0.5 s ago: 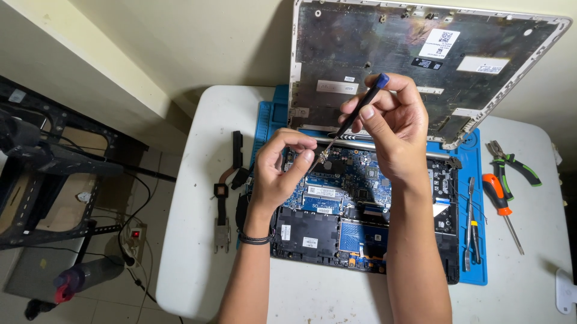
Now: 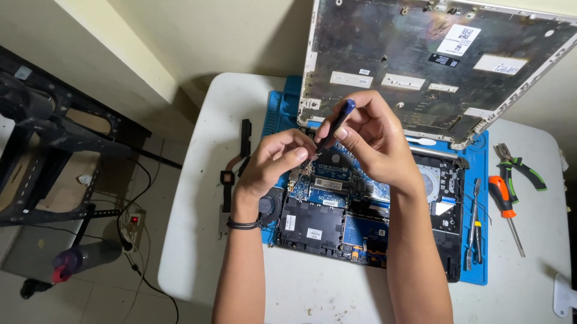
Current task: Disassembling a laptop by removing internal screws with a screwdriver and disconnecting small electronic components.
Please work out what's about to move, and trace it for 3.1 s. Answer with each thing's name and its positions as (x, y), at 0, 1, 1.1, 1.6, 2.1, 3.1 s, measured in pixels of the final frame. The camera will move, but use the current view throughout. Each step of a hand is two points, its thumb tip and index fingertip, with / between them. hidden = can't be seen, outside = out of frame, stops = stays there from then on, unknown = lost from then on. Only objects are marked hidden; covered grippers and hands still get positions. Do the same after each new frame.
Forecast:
black precision screwdriver with blue cap: (332, 132) (337, 128) (338, 128) (311, 112) (307, 113) (324, 129)
left hand: (304, 153)/(314, 153) (323, 156)/(327, 151) (322, 154)/(325, 153) (305, 137)/(313, 133) (309, 137)/(316, 130) (333, 149)/(336, 143)
right hand: (338, 130)/(340, 115) (342, 130)/(345, 114) (342, 130)/(346, 113) (359, 116)/(360, 101) (436, 141)/(437, 130) (488, 155)/(471, 145)

